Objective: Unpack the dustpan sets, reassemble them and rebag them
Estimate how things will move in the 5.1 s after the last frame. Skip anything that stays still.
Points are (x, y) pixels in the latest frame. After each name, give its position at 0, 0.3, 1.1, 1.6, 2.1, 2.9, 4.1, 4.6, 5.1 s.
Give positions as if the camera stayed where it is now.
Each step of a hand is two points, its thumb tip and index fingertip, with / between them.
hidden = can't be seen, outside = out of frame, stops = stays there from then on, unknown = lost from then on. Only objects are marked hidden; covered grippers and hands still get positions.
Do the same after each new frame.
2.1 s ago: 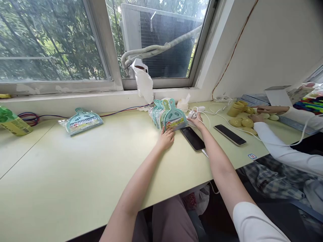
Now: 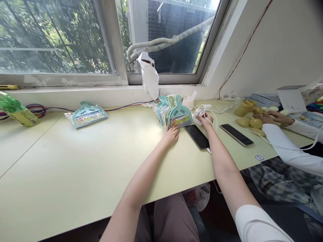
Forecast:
white charging cable: (217, 124) (217, 124) (217, 124) (217, 124) (217, 124) (219, 134) (219, 135) (220, 139) (222, 138)
right hand: (196, 116)/(201, 113) (196, 116)/(201, 113) (195, 117)/(202, 109) (196, 131)/(191, 129) (206, 111)/(205, 108) (200, 116)/(201, 108) (208, 110)/(207, 114) (215, 121)/(213, 125) (215, 118)/(215, 124)

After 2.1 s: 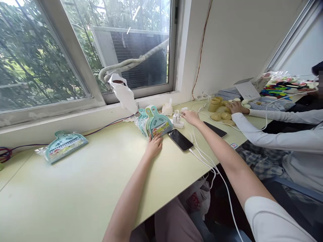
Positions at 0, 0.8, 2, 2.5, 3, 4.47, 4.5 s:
left hand: (162, 142)/(165, 139) (162, 143)/(164, 140) (161, 143)/(164, 139) (162, 143)/(165, 139) (161, 143)/(165, 140) (149, 143)/(153, 141) (146, 142)/(150, 140)
right hand: (182, 116)/(181, 113) (179, 121)/(179, 113) (184, 114)/(184, 118) (190, 123)/(190, 127) (189, 120)/(191, 126) (165, 137)/(163, 136) (160, 140)/(158, 139)

